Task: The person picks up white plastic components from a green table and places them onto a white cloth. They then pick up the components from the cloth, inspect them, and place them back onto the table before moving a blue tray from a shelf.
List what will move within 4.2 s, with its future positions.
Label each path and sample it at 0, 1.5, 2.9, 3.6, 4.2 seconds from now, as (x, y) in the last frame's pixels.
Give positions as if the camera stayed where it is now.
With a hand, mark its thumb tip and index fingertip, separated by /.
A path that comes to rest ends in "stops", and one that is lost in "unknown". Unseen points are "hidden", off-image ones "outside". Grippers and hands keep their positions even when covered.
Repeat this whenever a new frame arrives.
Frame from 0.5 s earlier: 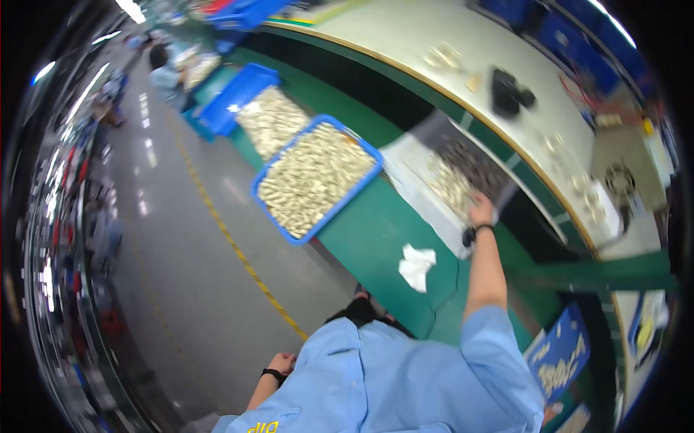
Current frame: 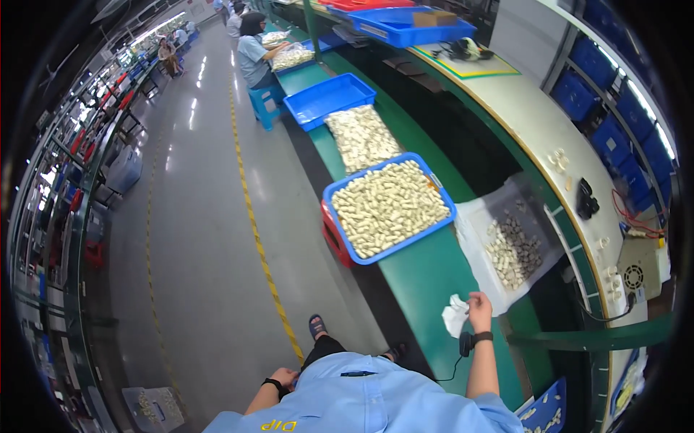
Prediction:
large blue plastic tray with label: (412, 26) (388, 21) (381, 27) (369, 17) (364, 12)
left hand: (298, 372)/(296, 377) (257, 178)/(251, 185) (329, 43)/(330, 37) (350, 39)/(352, 35) (353, 31)/(356, 26)
right hand: (473, 297)/(471, 294) (406, 43)/(411, 31) (370, 62)/(371, 53) (383, 48)/(386, 47) (378, 9)/(383, 10)

